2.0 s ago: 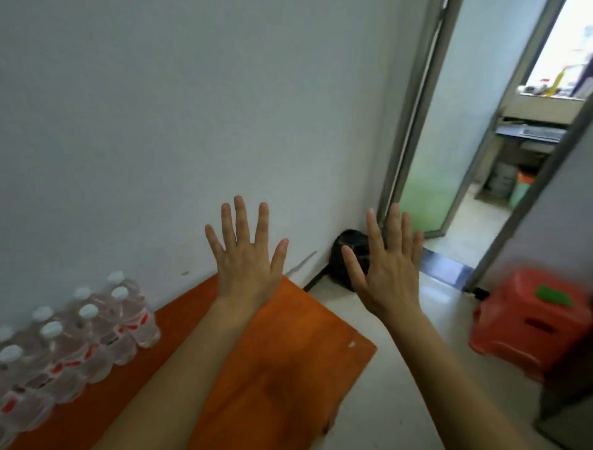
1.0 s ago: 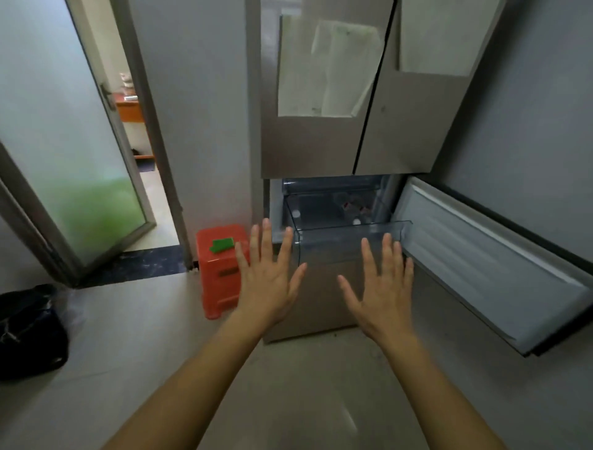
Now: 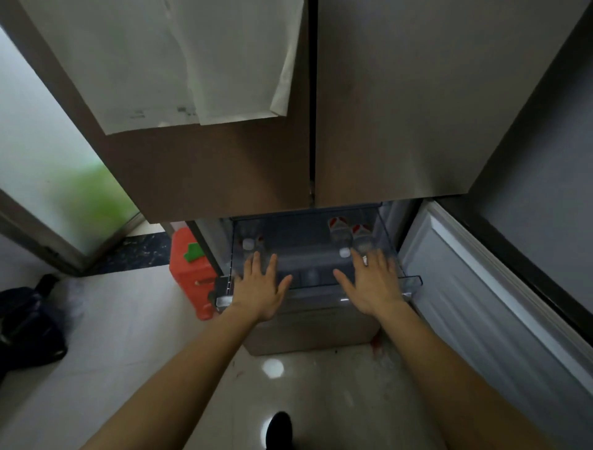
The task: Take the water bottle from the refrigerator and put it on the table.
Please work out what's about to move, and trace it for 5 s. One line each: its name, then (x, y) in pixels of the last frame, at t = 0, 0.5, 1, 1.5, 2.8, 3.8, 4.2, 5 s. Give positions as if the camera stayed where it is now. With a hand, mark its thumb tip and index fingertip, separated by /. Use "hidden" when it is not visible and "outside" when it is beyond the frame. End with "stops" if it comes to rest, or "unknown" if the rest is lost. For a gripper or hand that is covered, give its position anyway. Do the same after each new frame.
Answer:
clear water bottle with red label: (251, 236) (251, 236) (261, 238) (298, 250) (290, 255) (225, 287) outside hidden
clear water bottle with red label: (340, 233) (340, 233) (340, 233) (333, 244) (344, 250) (300, 261) (107, 372) hidden
left hand: (289, 274)/(272, 252) (273, 257)/(263, 234) (281, 259)/(274, 239) (291, 268)/(286, 255) (299, 257)/(287, 240) (250, 283)/(210, 256) outside unknown
right hand: (338, 268)/(354, 248) (328, 265)/(338, 249) (332, 270)/(333, 252) (326, 278)/(324, 279) (336, 248)/(350, 230) (294, 279)/(299, 238) (98, 401)/(86, 333) unknown

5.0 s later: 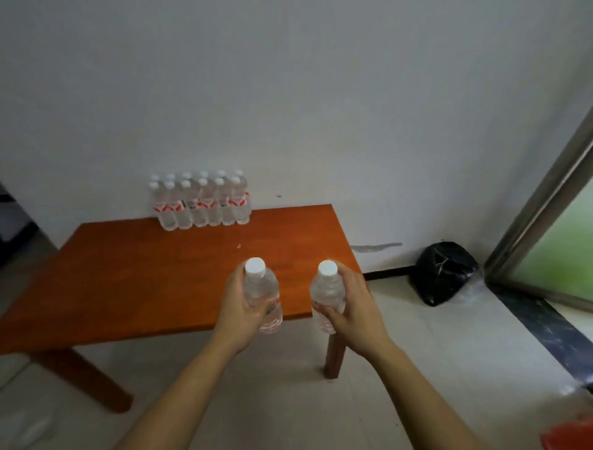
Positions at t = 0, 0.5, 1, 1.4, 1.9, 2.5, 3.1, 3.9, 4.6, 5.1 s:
clear water bottle with red label: (262, 297) (173, 225) (163, 198) (176, 200) (184, 202) (184, 196) (183, 184) hidden hidden hidden
clear water bottle with red label: (327, 297) (223, 218) (198, 205) (203, 207) (205, 209) (205, 213) (205, 213) hidden hidden hidden
left hand: (280, 299)/(258, 261) (184, 224)/(166, 201) (173, 205)/(162, 182) (184, 206)/(181, 191) (189, 207)/(186, 194) (187, 172)/(187, 165) (334, 181)/(337, 149) outside unknown
right hand: (316, 304)/(332, 262) (218, 222)/(225, 192) (195, 209)/(194, 187) (198, 208)/(202, 191) (204, 211)/(205, 190) (218, 178)/(229, 166) (364, 206)/(405, 188) unknown

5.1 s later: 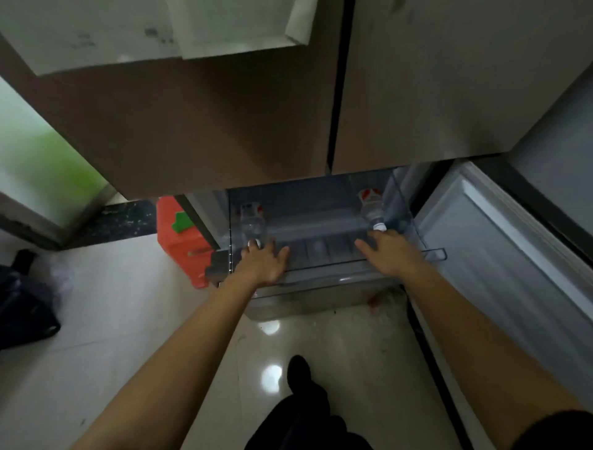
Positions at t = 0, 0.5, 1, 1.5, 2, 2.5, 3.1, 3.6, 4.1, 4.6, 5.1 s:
clear water bottle with red label: (251, 221) (251, 221) (266, 231) (273, 227) (282, 245) (278, 246) (232, 288) outside hidden hidden hidden
clear water bottle with red label: (372, 207) (372, 207) (369, 223) (363, 210) (370, 223) (368, 224) (347, 232) outside hidden hidden hidden
left hand: (286, 249)/(273, 238) (284, 251)/(266, 241) (296, 259)/(294, 253) (288, 221)/(277, 217) (297, 240)/(275, 231) (296, 246)/(262, 236) (270, 289)/(208, 263) outside unknown
right hand: (357, 242)/(371, 234) (358, 239)/(367, 226) (356, 259)/(357, 256) (362, 212)/(356, 207) (363, 222)/(378, 201) (353, 229)/(376, 203) (331, 258)/(368, 196) outside unknown

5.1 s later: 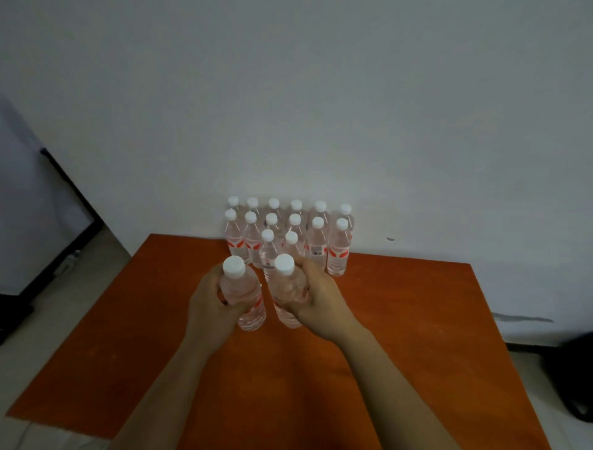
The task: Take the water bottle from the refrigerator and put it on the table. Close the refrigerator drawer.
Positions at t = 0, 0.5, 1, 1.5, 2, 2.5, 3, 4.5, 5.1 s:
clear water bottle with red label: (243, 293) (210, 252) (224, 242) (220, 242) (181, 232) hidden hidden hidden hidden
clear water bottle with red label: (288, 291) (238, 257) (252, 250) (242, 242) hidden hidden hidden hidden hidden
left hand: (257, 301)/(235, 262) (222, 260)/(221, 239) (233, 246)/(232, 233) (230, 249)/(228, 228) (253, 204)/(263, 178) unknown
right hand: (277, 301)/(288, 257) (232, 263)/(238, 238) (257, 255)/(260, 238) (246, 249)/(254, 223) (319, 244)/(352, 223) unknown

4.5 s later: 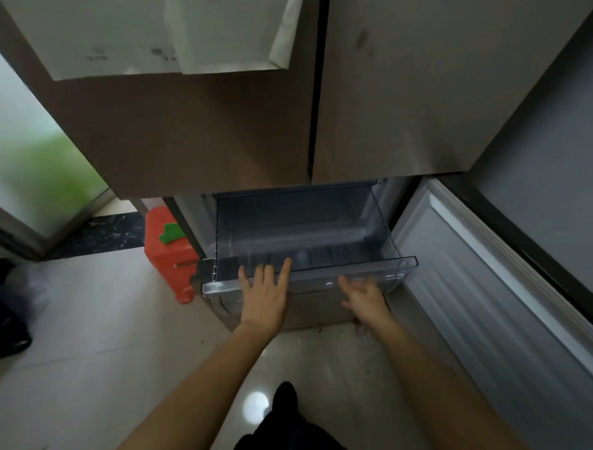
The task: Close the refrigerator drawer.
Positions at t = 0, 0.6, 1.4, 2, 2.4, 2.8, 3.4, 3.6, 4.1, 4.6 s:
clear plastic refrigerator drawer: (304, 243) (305, 234) (300, 212) (283, 201) (283, 201) (283, 201) (283, 201) (283, 201) (283, 201) hidden
refrigerator compartment door with white lining: (500, 288) (500, 288) (500, 288) (500, 288) (500, 288) (487, 306) (395, 313) (343, 290) (342, 240) (320, 232)
left hand: (282, 298)/(283, 257) (286, 296)/(283, 275) (269, 259)/(268, 217) (270, 244)/(264, 212) (356, 285)/(339, 253) (586, 380)/(527, 342) (461, 382)/(489, 390) (367, 368)/(398, 376) (213, 321)/(194, 270) (187, 262)/(175, 216)
right hand: (341, 279)/(349, 281) (321, 276)/(341, 253) (318, 249)/(327, 214) (333, 243)/(338, 220) (490, 295)/(494, 269) outside (543, 423)/(517, 381) (418, 377)/(422, 340) (263, 270)/(319, 256) (257, 243)/(290, 211)

